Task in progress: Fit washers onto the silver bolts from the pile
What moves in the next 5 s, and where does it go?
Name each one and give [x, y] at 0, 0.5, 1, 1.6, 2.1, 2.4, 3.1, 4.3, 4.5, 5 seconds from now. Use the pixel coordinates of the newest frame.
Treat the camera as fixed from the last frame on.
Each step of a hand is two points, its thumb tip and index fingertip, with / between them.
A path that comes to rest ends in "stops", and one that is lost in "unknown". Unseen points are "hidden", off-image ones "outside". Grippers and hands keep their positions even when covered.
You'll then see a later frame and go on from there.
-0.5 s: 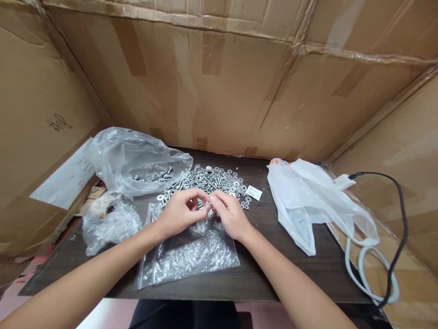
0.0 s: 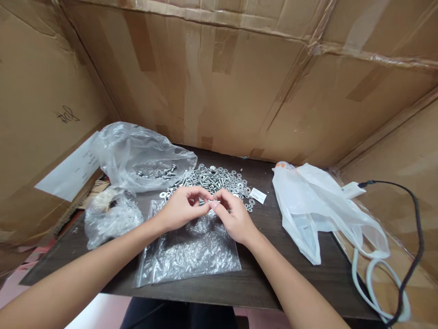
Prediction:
right hand: [211, 200]/[214, 208] [211, 199]/[215, 212] [211, 197]/[220, 217] [211, 196]/[216, 214] [216, 195]/[220, 214] [216, 198]/[218, 211] [216, 194]/[220, 214] [214, 194]/[215, 213] stops

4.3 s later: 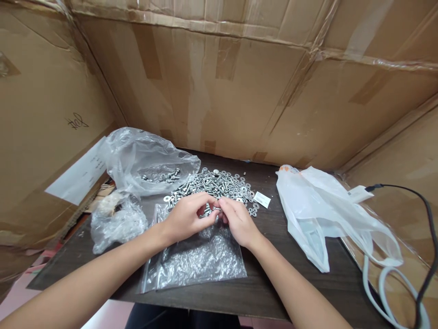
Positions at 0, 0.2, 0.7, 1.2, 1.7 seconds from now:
right hand: [219, 199]/[219, 218] [216, 202]/[220, 219] [215, 204]/[221, 217] [217, 201]/[224, 223] [216, 208]/[218, 208]

